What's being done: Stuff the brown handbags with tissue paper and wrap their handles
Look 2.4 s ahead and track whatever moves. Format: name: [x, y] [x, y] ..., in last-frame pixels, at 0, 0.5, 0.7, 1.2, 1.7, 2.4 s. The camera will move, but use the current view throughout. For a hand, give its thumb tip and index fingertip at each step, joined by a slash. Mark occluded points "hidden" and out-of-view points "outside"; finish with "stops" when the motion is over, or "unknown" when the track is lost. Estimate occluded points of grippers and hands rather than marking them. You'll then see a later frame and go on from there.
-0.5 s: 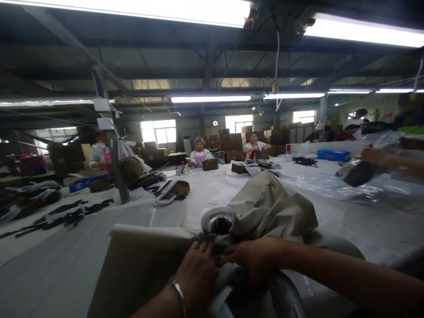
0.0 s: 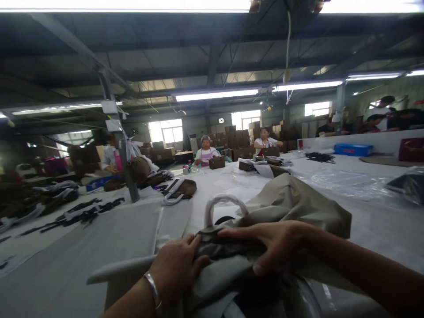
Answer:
large grey tissue paper sheet: [245, 243] [240, 236] [239, 233] [232, 225] [237, 207] [238, 213]
left hand: [206, 253]/[204, 238] [203, 242]/[196, 257] [186, 226]/[182, 239] [184, 214]/[185, 216] [196, 209]/[205, 185] [215, 221]/[214, 191]
right hand: [252, 270]/[222, 234] [244, 281]/[220, 237] [246, 286]/[226, 256] [242, 236]/[240, 245] [233, 224]/[219, 220] [236, 249]/[221, 242]

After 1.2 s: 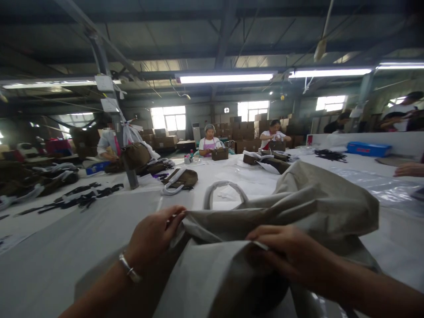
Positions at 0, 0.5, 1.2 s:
large grey tissue paper sheet: [242, 234] [254, 217] [248, 217]
left hand: [183, 215]/[184, 215] [198, 211]/[210, 182] [219, 226]/[220, 189]
right hand: [257, 253]/[253, 262] [252, 245]/[233, 241] [243, 259]/[225, 249]

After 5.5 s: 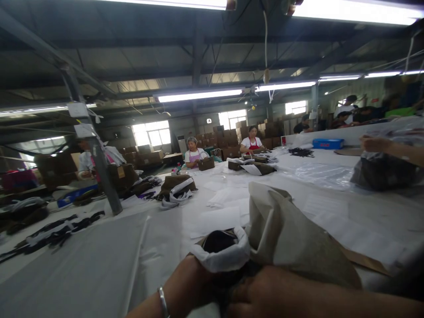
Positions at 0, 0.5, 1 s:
brown handbag with white-wrapped handles: [225, 269] [222, 280] [219, 291]
large grey tissue paper sheet: [285, 243] [219, 245] [208, 229]
right hand: [253, 307]/outside [227, 245]/[217, 247] [221, 235]/[215, 236]

